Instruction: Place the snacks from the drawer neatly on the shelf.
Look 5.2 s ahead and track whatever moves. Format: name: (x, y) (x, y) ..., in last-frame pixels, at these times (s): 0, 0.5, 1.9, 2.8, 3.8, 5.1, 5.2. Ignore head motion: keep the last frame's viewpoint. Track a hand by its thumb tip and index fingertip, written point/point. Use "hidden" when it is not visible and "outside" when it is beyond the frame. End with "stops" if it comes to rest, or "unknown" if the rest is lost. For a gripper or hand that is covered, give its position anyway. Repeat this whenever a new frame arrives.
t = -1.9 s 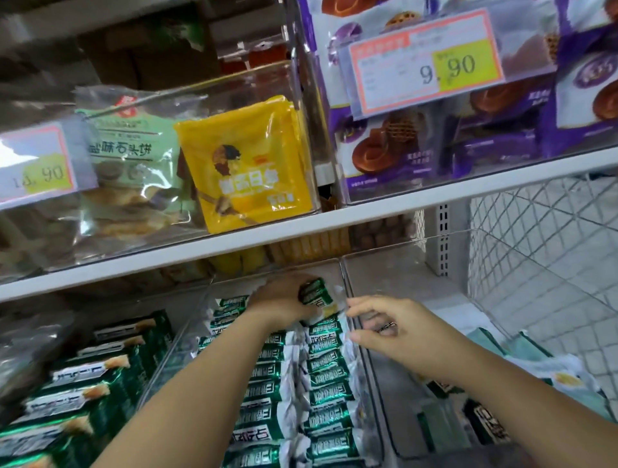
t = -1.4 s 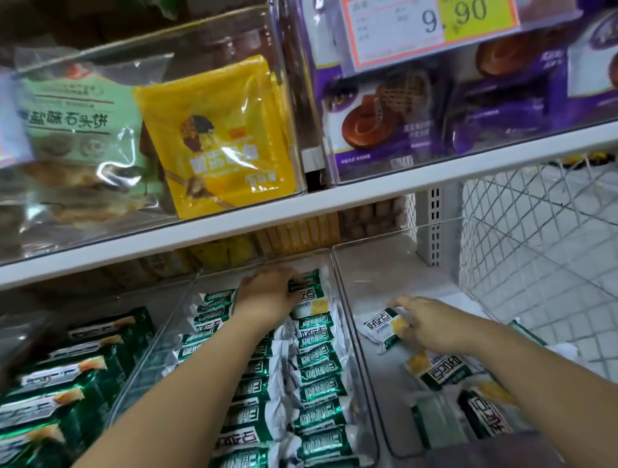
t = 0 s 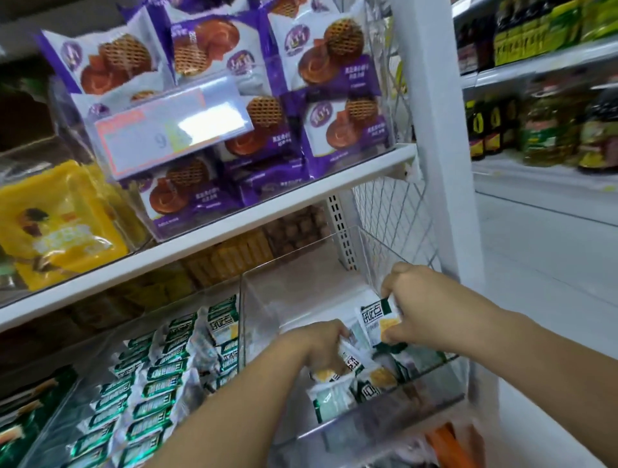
green-white biscuit packet: (380, 321) (308, 292) (136, 341) (199, 339) (197, 362) stops
green-white biscuit packet: (338, 365) (289, 289) (172, 324) hidden hidden hidden hidden
green-white biscuit packet: (375, 382) (375, 382) hidden (375, 386) (321, 322) (227, 312) (230, 312)
green-white biscuit packet: (331, 400) (331, 400) (331, 400) (331, 400) (331, 400) (308, 293) (286, 299)
left hand: (345, 368)/(348, 330) (292, 280)/(281, 274) (201, 337)/(179, 288) (219, 330)/(203, 310) (223, 323)/(221, 297) (213, 307)/(208, 304) (217, 305)/(212, 301)
right hand: (376, 331)/(383, 296) (339, 276)/(344, 257) (226, 375)/(230, 332) (346, 385)/(328, 363) (313, 310)/(318, 305) (304, 312)/(298, 292) (279, 299)/(283, 293)

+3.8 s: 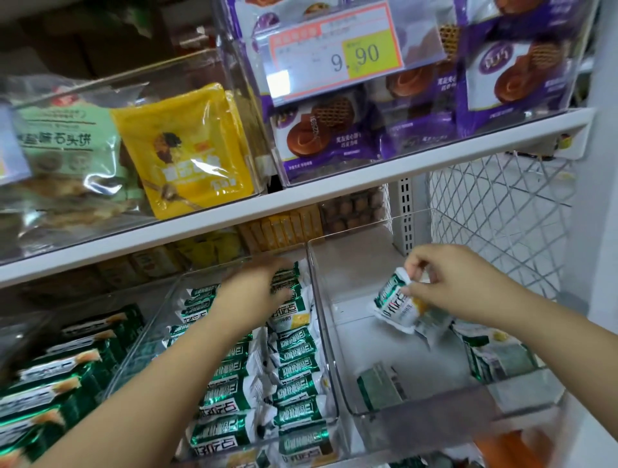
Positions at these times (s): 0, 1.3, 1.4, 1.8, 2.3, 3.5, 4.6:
green-white biscuit packet: (399, 301) (310, 276) (313, 277) (307, 285) (308, 318) hidden hidden
green-white biscuit packet: (380, 388) (401, 267) (390, 269) (371, 275) (333, 301) (292, 328) hidden
green-white biscuit packet: (435, 324) (435, 324) (435, 324) (435, 324) hidden (422, 320) (403, 337)
left hand: (294, 287)/(292, 260) (301, 266)/(295, 263) (305, 266)/(299, 261) (310, 266)/(296, 286) (333, 304)/(329, 279) (293, 332)/(293, 287) (344, 322)/(347, 312)
right hand: (397, 287)/(407, 282) (395, 287)/(391, 266) (392, 267)/(383, 263) (367, 291)/(370, 231) (333, 318)/(332, 279) (428, 321)/(415, 302) (413, 355)/(383, 320)

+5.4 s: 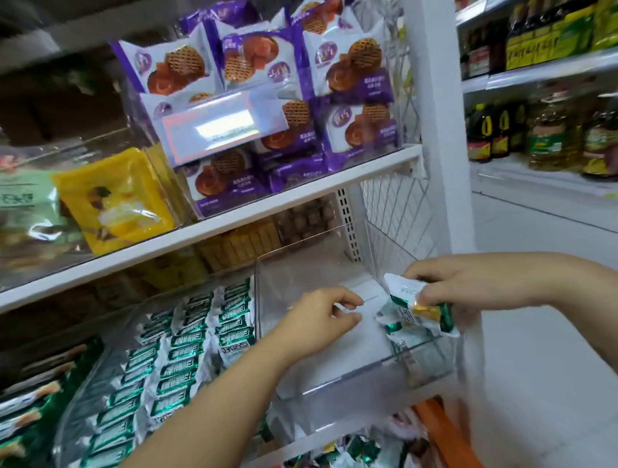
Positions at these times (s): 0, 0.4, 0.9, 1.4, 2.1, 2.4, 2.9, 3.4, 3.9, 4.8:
green-white biscuit packet: (420, 304) (464, 300) (449, 298) (287, 325) (216, 367) (214, 370) (60, 464) hidden hidden hidden
pair of green-white biscuit packets: (404, 330) (413, 330) (391, 321) (176, 342) outside outside outside outside outside (203, 377)
left hand: (358, 313)/(363, 303) (418, 349)/(417, 324) (388, 335)/(378, 315) (195, 349)/(172, 343) outside outside outside outside outside outside/(109, 436)
right hand: (416, 301)/(401, 303) (459, 293)/(439, 293) (437, 289)/(428, 289) (292, 323)/(282, 298) (243, 351)/(236, 349) (233, 360)/(231, 338) outside outside/(52, 464) outside (215, 394)/(209, 326)

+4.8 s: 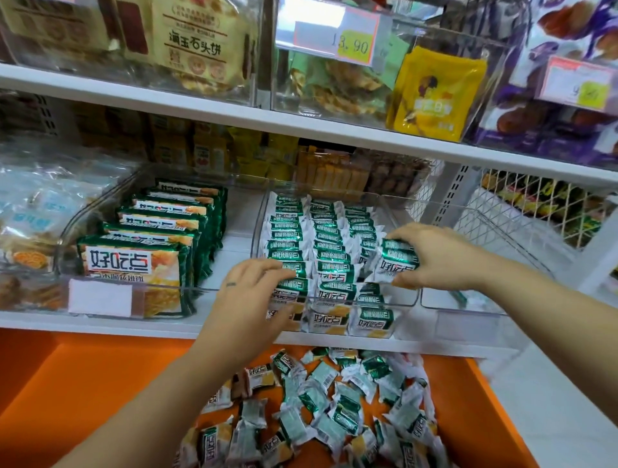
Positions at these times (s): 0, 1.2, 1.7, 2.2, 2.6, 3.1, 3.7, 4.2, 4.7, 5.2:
pair of green-white biscuit packets: (394, 261) (380, 277) (381, 277) (384, 275) hidden hidden hidden hidden hidden hidden
green-white biscuit packet: (468, 299) (468, 299) (453, 288) (468, 250) (387, 283) (372, 285) (380, 297) stops
left hand: (294, 303)/(295, 268) (386, 281)/(387, 243) (390, 282)/(387, 247) (382, 278)/(384, 257) (361, 257)/(365, 252) (366, 274)/(369, 260) (395, 270)/(379, 241) (391, 248)/(378, 227) (401, 252)/(401, 249) (312, 406)/(314, 370)
right hand: (387, 277)/(382, 228) (471, 263)/(463, 248) (452, 299)/(444, 283) (459, 253)/(470, 241) (387, 288)/(386, 271) (391, 329)/(373, 299) (416, 268)/(409, 238) (416, 267)/(408, 238) (433, 286)/(419, 273) (389, 435)/(377, 393)

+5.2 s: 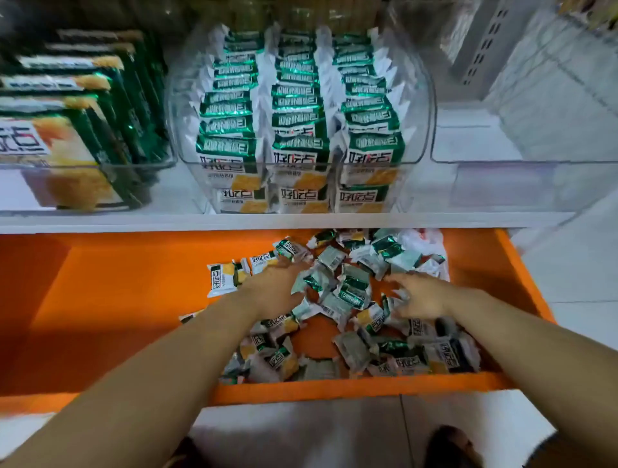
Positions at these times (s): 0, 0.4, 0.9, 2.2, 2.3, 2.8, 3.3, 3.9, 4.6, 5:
bunch of green-white biscuit packets: (338, 290) (338, 290) (334, 296) (329, 319) (328, 320) (323, 319) (322, 324) (339, 316) (567, 326) outside
left hand: (305, 291)/(308, 257) (303, 323)/(304, 271) (333, 335)/(322, 279) (318, 351)/(310, 305) (312, 351)/(308, 308) (314, 337)/(305, 310) (313, 340)/(306, 313) (334, 321)/(318, 295) (500, 309)/(498, 245) outside
right hand: (390, 314)/(381, 275) (387, 353)/(374, 275) (344, 335)/(348, 276) (335, 345)/(333, 301) (334, 345)/(333, 301) (328, 338)/(326, 303) (329, 341)/(322, 298) (342, 333)/(334, 286) (545, 359)/(507, 219) outside

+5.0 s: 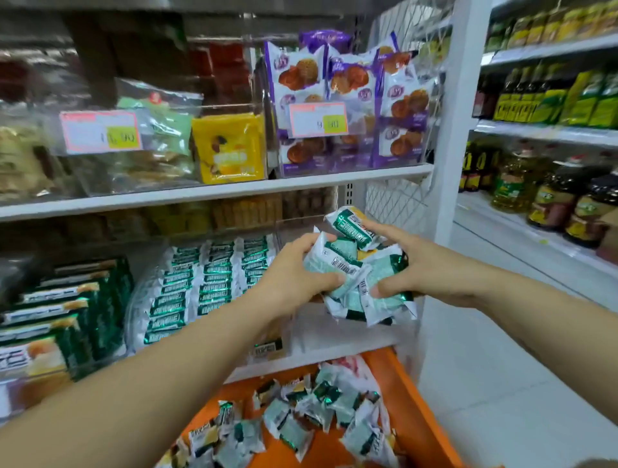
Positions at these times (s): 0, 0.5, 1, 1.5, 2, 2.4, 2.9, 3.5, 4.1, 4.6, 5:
bunch of green-white biscuit packets: (360, 268) (368, 274) (361, 300) stops
green-white biscuit packet: hidden hidden (349, 271) (360, 283) (350, 259) (369, 273) (374, 274) (322, 242) hidden hidden hidden
green-white biscuit packet: hidden hidden (393, 260) (407, 269) (413, 263) (427, 268) (418, 260) (331, 245) (300, 258) stops
left hand: (346, 277)/(343, 242) (364, 280)/(364, 266) (359, 273)/(350, 270) (371, 284)/(373, 272) (355, 262)/(343, 231) (371, 269)/(374, 258) (389, 259)/(385, 265) (291, 247)/(291, 241) (285, 246)/(293, 244) stops
right hand: (369, 293)/(353, 219) (372, 288)/(371, 247) (382, 268)/(394, 254) (387, 286)/(385, 258) (382, 276)/(379, 254) (391, 269)/(390, 261) (390, 259)/(383, 257) (328, 263)/(330, 237) (302, 266)/(302, 246) (309, 255)/(308, 234) (359, 304)/(337, 275)

